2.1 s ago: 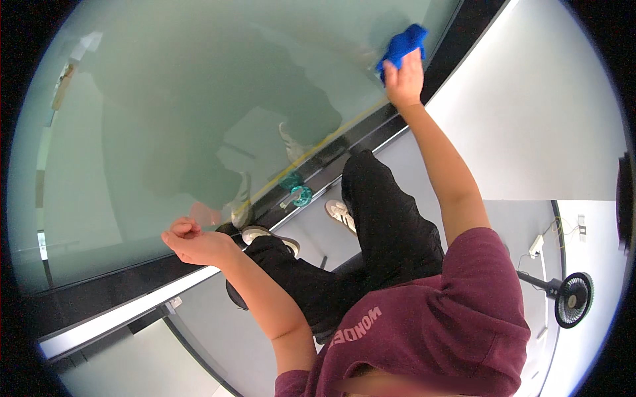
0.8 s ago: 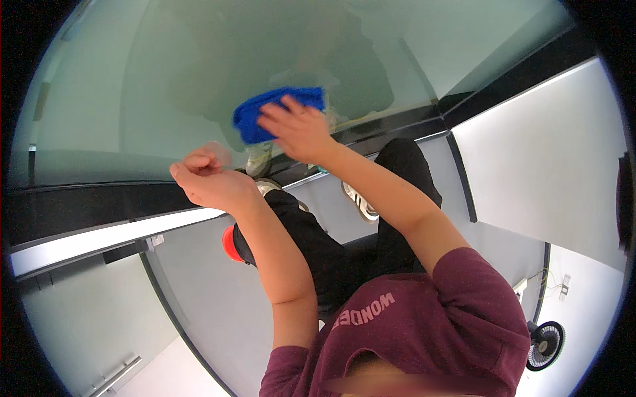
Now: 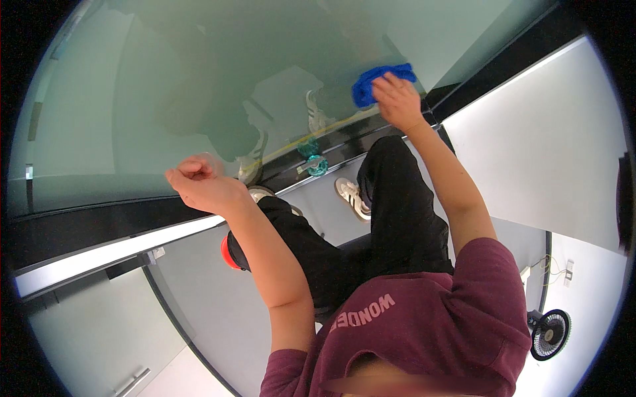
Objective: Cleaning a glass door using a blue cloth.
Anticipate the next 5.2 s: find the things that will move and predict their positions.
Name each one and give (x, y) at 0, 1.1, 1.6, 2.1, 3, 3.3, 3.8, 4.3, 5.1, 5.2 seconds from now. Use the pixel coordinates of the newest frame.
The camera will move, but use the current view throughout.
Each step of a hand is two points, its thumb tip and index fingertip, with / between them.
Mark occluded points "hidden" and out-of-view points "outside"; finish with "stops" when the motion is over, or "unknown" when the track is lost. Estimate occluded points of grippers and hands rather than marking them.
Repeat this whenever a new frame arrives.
blue cloth: (382, 81) (296, 121) (450, 58) (480, 68) (311, 113) (260, 143) (391, 85) (472, 70) (392, 97) (368, 105)
left hand: (171, 171)/(197, 177) (163, 183)/(185, 186) (177, 163)/(200, 170) (185, 156)/(205, 164) (169, 179)/(190, 181) (153, 201)/(170, 201) (164, 180)/(185, 183) (192, 148)/(211, 153) (175, 166)/(196, 167) (172, 170)/(193, 171)
right hand: (381, 98)/(368, 87) (308, 137)/(283, 130) (434, 72)/(439, 59) (468, 66)/(483, 66) (301, 139)/(297, 125) (272, 156)/(251, 152) (402, 101)/(381, 95) (472, 76)/(474, 64) (380, 101)/(389, 91) (356, 112)/(362, 100)

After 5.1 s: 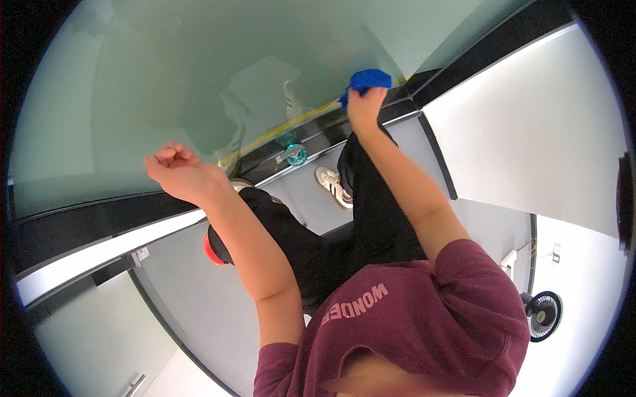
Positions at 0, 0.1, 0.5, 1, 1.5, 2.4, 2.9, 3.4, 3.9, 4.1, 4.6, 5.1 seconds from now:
blue cloth: (368, 82) (343, 91) (261, 131) (312, 112) (405, 82) (451, 57) (428, 75) (393, 83) (289, 126) (258, 143) (212, 171) (320, 111)
left hand: (149, 159)/(169, 158) (146, 163)/(166, 162) (137, 177)/(155, 180) (137, 177)/(154, 179) (158, 143)/(177, 149) (169, 132)/(188, 141) (167, 136)/(190, 142) (160, 156)/(180, 158) (120, 227)/(135, 221) (114, 260)/(125, 252) (115, 262)/(124, 257) (118, 265)/(128, 259)
right hand: (356, 88)/(364, 77) (331, 99)/(337, 87) (251, 146)/(252, 135) (299, 120)/(309, 103) (396, 82)/(405, 73) (442, 53)/(452, 52) (422, 74)/(433, 66) (382, 85)/(393, 74) (280, 132)/(289, 116) (249, 151)/(256, 135) (207, 175)/(210, 164) (321, 107)/(325, 95)

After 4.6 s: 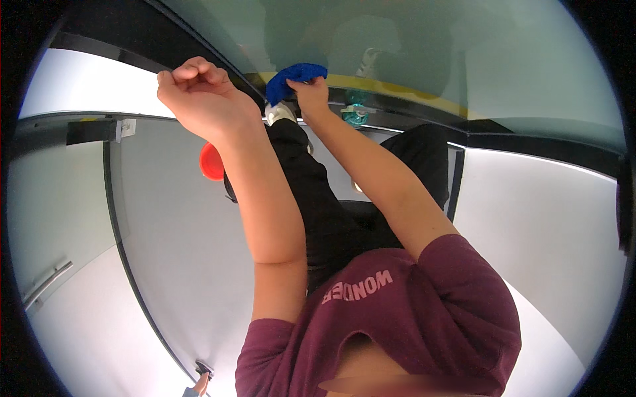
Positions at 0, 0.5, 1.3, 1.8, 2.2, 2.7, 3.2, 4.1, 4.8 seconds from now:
blue cloth: (294, 77) (414, 97) (349, 81) (268, 75) (228, 47) (235, 6) (298, 83) (324, 46) (352, 37)
left hand: (167, 77)/(193, 76) (165, 85)/(190, 83) (157, 99)/(173, 101) (161, 90)/(177, 92) (158, 98)/(175, 97) (161, 98)/(173, 101) (166, 94)/(179, 97) (175, 86)/(190, 91) (201, 65)/(214, 72)
right hand: (288, 78)/(297, 71) (418, 95)/(424, 89) (349, 80)/(357, 77) (262, 76)/(265, 74) (217, 53)/(220, 50) (227, 8)/(228, 11) (294, 82)/(293, 85) (344, 49)/(343, 39) (385, 30)/(375, 30)

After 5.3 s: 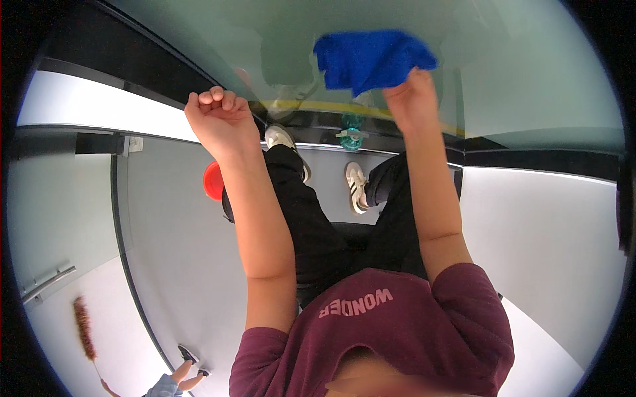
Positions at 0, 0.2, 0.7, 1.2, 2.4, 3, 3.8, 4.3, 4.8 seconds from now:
blue cloth: (373, 60) (353, 105) (347, 76) (409, 53) (362, 90) outside (386, 84) (430, 70) (412, 99)
left hand: (196, 94)/(207, 104) (199, 92)/(210, 102) (221, 77)/(231, 86) (225, 74)/(235, 84) (231, 67)/(242, 78) (232, 64)/(246, 74) (238, 61)/(251, 73) (249, 60)/(260, 72) (259, 59)/(266, 70)
right hand: (411, 62)/(399, 55) (371, 100)/(368, 100) (378, 72)/(375, 75) (448, 62)/(440, 51) (384, 94)/(368, 89) (510, 5)/outside (414, 76)/(400, 70) (462, 73)/(453, 61) (428, 95)/(421, 92)

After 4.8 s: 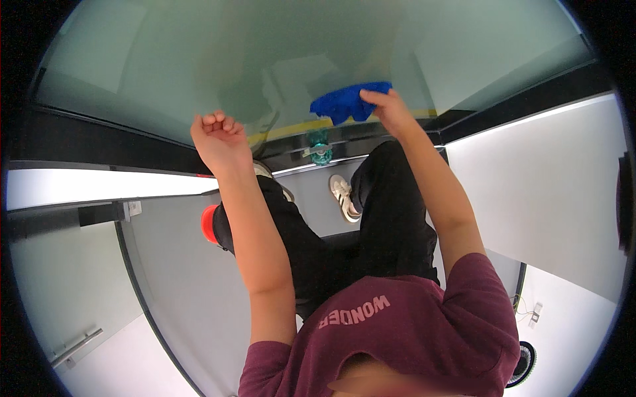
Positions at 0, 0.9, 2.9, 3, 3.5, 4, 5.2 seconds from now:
blue cloth: (350, 101) (374, 111) (447, 71) (434, 87) (424, 109) (462, 65) (386, 138)
left hand: (202, 116)/(210, 124) (214, 112)/(225, 120) (245, 96)/(253, 103) (244, 96)/(252, 105) (247, 96)/(257, 104) (256, 95)/(265, 103) (306, 224)/(315, 229)
right hand: (362, 92)/(357, 91) (384, 103)/(381, 104) (481, 66)/(469, 61) (463, 79)/(451, 78) (451, 101)/(432, 100) (512, 68)/(495, 52) (408, 132)/(398, 132)

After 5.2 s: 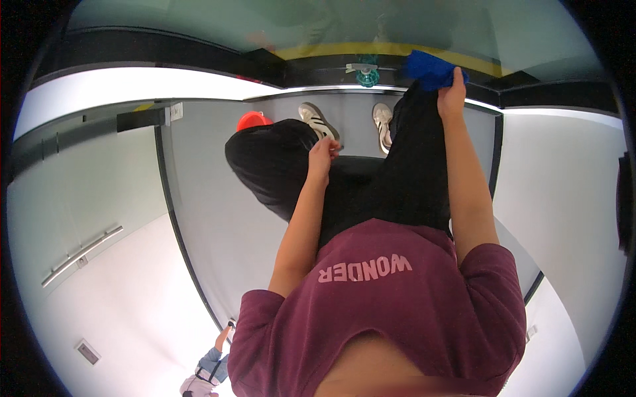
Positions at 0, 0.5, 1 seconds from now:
blue cloth: (434, 69) (477, 82) (364, 110)
left hand: (328, 136)/(337, 143) (348, 126)/(354, 130) (337, 123)/(344, 126)
right hand: (459, 69)/(449, 67) (493, 87)/(487, 80) (365, 126)/(375, 120)

